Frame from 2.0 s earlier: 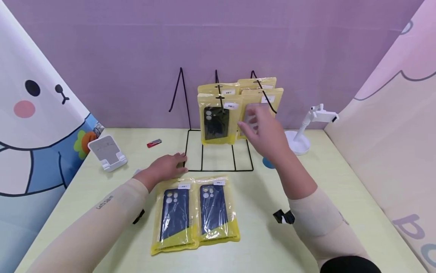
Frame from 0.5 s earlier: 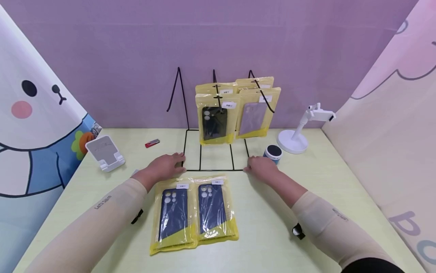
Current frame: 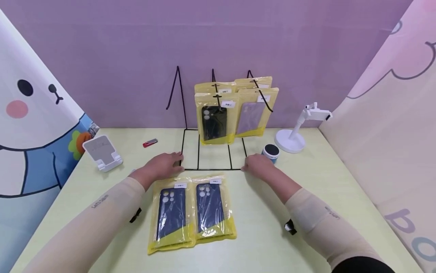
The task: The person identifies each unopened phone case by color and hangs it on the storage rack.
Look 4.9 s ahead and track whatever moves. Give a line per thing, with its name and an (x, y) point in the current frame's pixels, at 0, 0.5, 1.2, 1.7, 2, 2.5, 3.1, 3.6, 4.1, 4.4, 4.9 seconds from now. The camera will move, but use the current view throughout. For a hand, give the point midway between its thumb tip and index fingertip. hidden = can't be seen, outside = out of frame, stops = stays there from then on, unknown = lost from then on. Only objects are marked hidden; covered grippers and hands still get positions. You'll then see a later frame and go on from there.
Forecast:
dark blue phone case in yellow pouch: (212, 207) (212, 207) (212, 207) (216, 209) (215, 210) (217, 207) (216, 205) (194, 157) (173, 139) (171, 134) (170, 126)
left hand: (181, 163) (185, 165) (202, 182) (200, 178) (197, 179) (207, 173) (209, 175) (183, 144) (157, 118) (155, 110) (156, 105)

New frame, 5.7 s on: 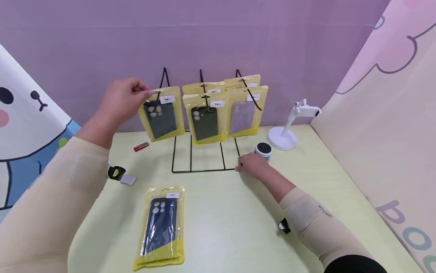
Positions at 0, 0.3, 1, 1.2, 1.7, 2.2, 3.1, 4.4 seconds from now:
dark blue phone case in yellow pouch: (161, 225) (161, 225) (161, 225) (161, 225) (161, 225) (161, 225) (161, 225) (160, 161)
left hand: (149, 92) (151, 88) (153, 84) (147, 80) (133, 112) (159, 169) (156, 192) (146, 147)

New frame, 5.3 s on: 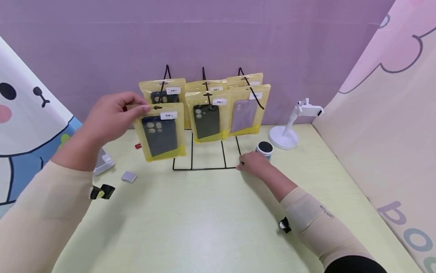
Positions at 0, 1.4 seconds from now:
dark blue phone case in yellow pouch: (160, 133) (166, 117)
left hand: (147, 109) (153, 93)

